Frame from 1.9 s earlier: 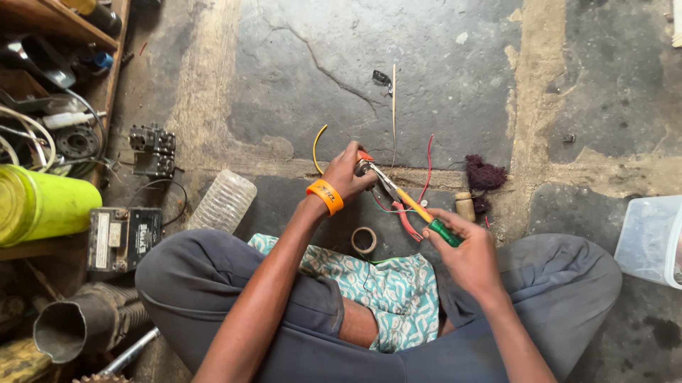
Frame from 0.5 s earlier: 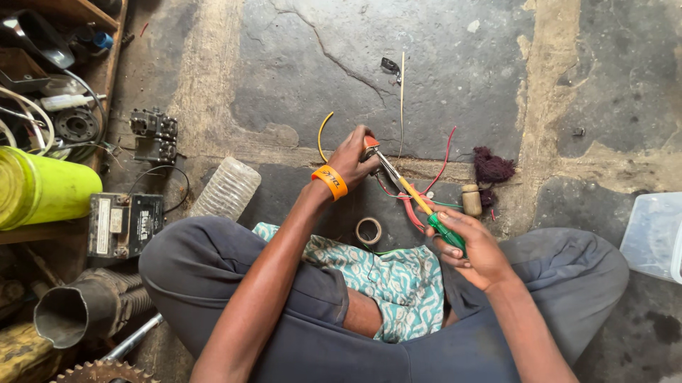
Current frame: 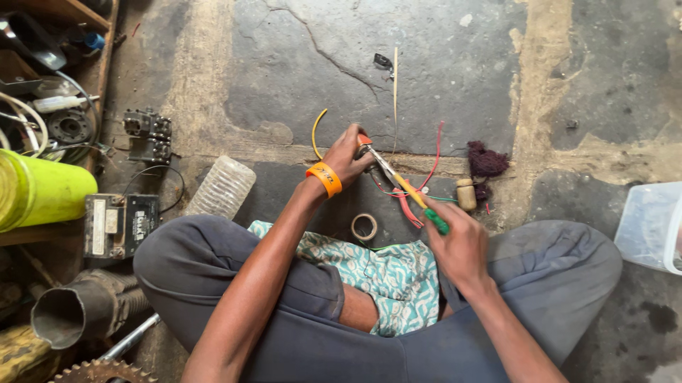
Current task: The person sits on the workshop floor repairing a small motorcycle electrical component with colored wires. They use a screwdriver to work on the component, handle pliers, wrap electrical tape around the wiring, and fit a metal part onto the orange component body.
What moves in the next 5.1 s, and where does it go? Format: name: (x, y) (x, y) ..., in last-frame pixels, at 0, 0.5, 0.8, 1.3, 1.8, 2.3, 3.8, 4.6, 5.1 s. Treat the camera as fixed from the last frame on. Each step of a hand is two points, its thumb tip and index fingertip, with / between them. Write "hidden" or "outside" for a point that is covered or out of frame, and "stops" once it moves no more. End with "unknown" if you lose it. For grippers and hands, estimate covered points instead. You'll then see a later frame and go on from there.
orange indicator lamp with red and green wires: (363, 145) (365, 141) (363, 143) (362, 134) (362, 136) (362, 130) (368, 134) (376, 137) (383, 140)
green-handled screwdriver with yellow shaft: (416, 197) (416, 201) (418, 198) (419, 193) (418, 188) (419, 188) (421, 183) (422, 207) (423, 212)
left hand: (373, 154)/(362, 135) (374, 152)/(365, 131) (372, 152)/(362, 134) (371, 145)/(361, 125) (372, 145)/(359, 129) (372, 138)/(359, 120) (376, 145)/(365, 131) (384, 155)/(381, 126) (393, 161)/(391, 128)
right hand: (423, 220)/(424, 196) (434, 214)/(413, 208) (426, 219)/(427, 197) (445, 207)/(425, 196) (424, 212)/(428, 189) (448, 200)/(428, 194) (438, 210)/(436, 194) (430, 213)/(417, 208) (422, 228)/(421, 213)

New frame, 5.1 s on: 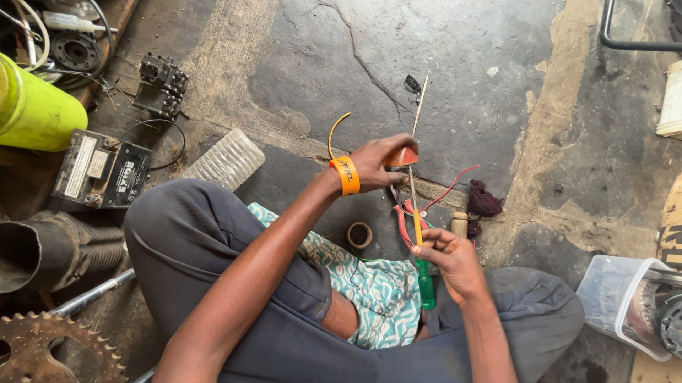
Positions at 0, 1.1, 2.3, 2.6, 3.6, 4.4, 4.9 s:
orange indicator lamp with red and green wires: (402, 159) (407, 184) (417, 212) (417, 214) (416, 215) (415, 213) (399, 167)
green-handled screwdriver with yellow shaft: (419, 236) (409, 258) (413, 264) stops
left hand: (407, 181)/(413, 150) (406, 207)/(419, 178) (414, 233)/(426, 204) (414, 234)/(426, 206) (413, 234)/(425, 205) (409, 231)/(420, 202) (404, 187)/(399, 157)
right hand: (416, 251)/(416, 237) (421, 235)/(413, 236) (428, 230)/(420, 230) (426, 232)/(420, 231) (425, 233)/(420, 230) (425, 231)/(419, 232) (427, 227)/(417, 217)

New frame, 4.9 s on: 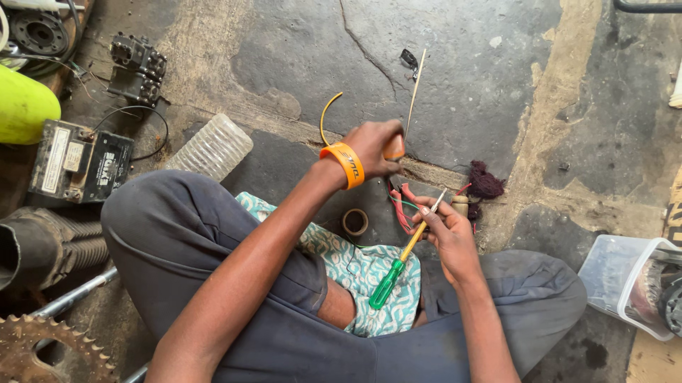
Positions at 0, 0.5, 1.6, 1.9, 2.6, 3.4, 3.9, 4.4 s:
orange indicator lamp with red and green wires: (394, 148) (365, 77) (369, 118) (382, 105) (433, 175) (419, 157) (420, 168) (436, 163)
green-handled screwdriver with yellow shaft: (409, 249) (395, 247) (437, 208) stops
left hand: (400, 169)/(395, 137) (386, 80)/(365, 65) (389, 135)/(373, 98) (392, 121)/(392, 84) (429, 179)/(447, 136) (430, 170)/(417, 136) (434, 184)/(419, 148) (434, 186)/(430, 142)
right hand: (424, 210)/(414, 200) (402, 230)/(395, 223) (539, 212)/(565, 203) (534, 286)/(539, 269) (597, 220)/(591, 193) (446, 168)/(430, 145) (440, 171)/(427, 152) (465, 160)/(431, 158)

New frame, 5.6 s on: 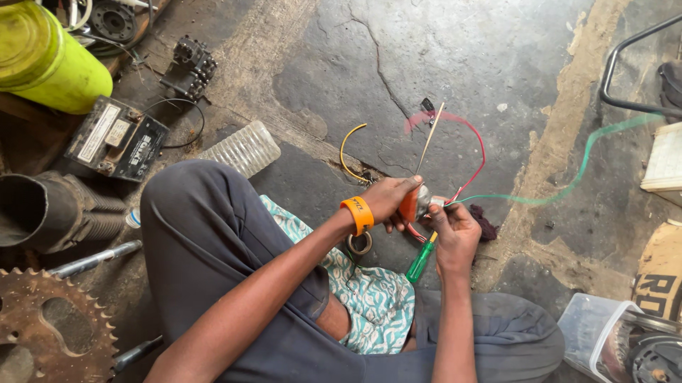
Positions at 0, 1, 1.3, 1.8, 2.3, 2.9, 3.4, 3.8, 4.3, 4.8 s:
orange indicator lamp with red and green wires: (417, 203) (417, 194) (415, 202) (423, 224) (431, 208) (431, 192) (418, 227) (438, 239) (422, 241) (395, 233)
left hand: (418, 178)/(415, 205) (425, 211)/(411, 183) (422, 219)/(404, 196) (425, 241)/(421, 210) (442, 227)/(430, 194) (444, 199)/(429, 212) (433, 238)/(410, 246) (296, 184)/(262, 121) (241, 276)/(184, 238) (414, 247)/(389, 234)
right hand: (433, 207)/(432, 203) (437, 226)/(426, 242) (469, 225)/(470, 211) (437, 209)/(428, 206) (535, 329)/(583, 327) (560, 365)/(576, 362) (409, 248)/(427, 214) (440, 254)/(451, 217) (434, 258)/(427, 227) (386, 258)/(410, 223)

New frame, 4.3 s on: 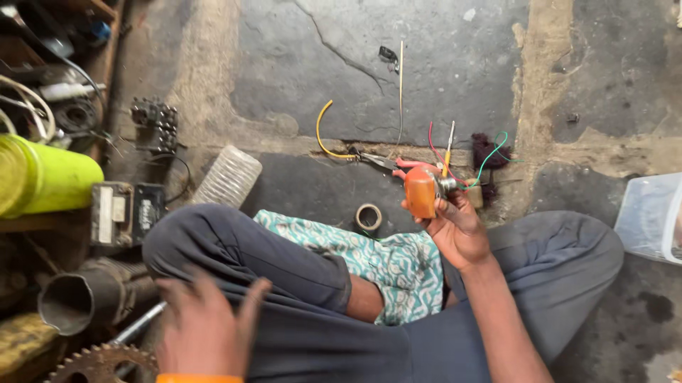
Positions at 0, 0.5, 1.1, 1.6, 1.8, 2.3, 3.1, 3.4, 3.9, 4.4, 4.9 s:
orange indicator lamp with red and green wires: (424, 190) (394, 193) (390, 188) (377, 174) stops
teal and white patterned cloth: (378, 261) (378, 261) (378, 261) (378, 261) (378, 261) (370, 261) (373, 273) (370, 269) (372, 274) (380, 281) (377, 262)
left hand: (264, 287)/(201, 273) (416, 200)/(391, 195) (381, 165)/(406, 183) (364, 151)/(392, 166) (360, 149)/(385, 162) (356, 149)/(379, 157) (362, 150)/(380, 164) (367, 152)/(384, 164) stops
right hand: (440, 203)/(426, 174) (395, 220)/(405, 177) (551, 240)/(613, 217) (598, 269)/(627, 260) (609, 285)/(615, 285) (394, 268)/(398, 248) (402, 281)/(406, 274) (403, 285)/(412, 276) (414, 301)/(407, 291) (442, 279)/(446, 284) outside

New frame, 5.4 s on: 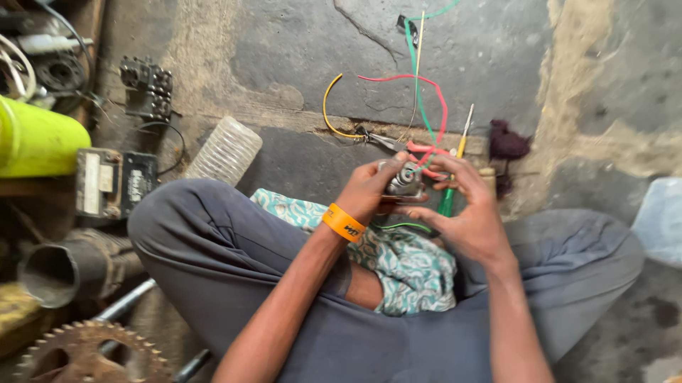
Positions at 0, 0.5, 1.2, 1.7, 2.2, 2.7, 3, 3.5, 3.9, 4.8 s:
orange indicator lamp with red and green wires: (403, 179) (463, 162) (449, 162) (436, 167) (400, 196) (363, 150) (350, 144) (351, 144) (366, 159) (376, 154)
roll of black electrical tape: (378, 203) (378, 203) (378, 203) (378, 203) (378, 203) (380, 202) (377, 187) (402, 187) (384, 195) (369, 203)
teal and white patterned cloth: (394, 262) (394, 262) (355, 242) (404, 271) (391, 261) stops
left hand: (395, 157)/(413, 172) (427, 283)/(438, 253) (420, 289)/(424, 285) (413, 251)/(414, 231) (405, 219)/(417, 171) (377, 161)/(362, 130) (364, 150)/(345, 124) (363, 148)/(336, 126) (372, 155)/(354, 145) (373, 149)/(377, 149)
right hand: (405, 214)/(422, 165) (437, 174)/(451, 147) (428, 175)/(442, 145) (426, 181)/(430, 158) (418, 203)/(395, 175) (380, 216)/(382, 190) (384, 210)/(385, 194) (399, 213)/(408, 191) (379, 217)/(385, 178) (378, 225)/(387, 199)

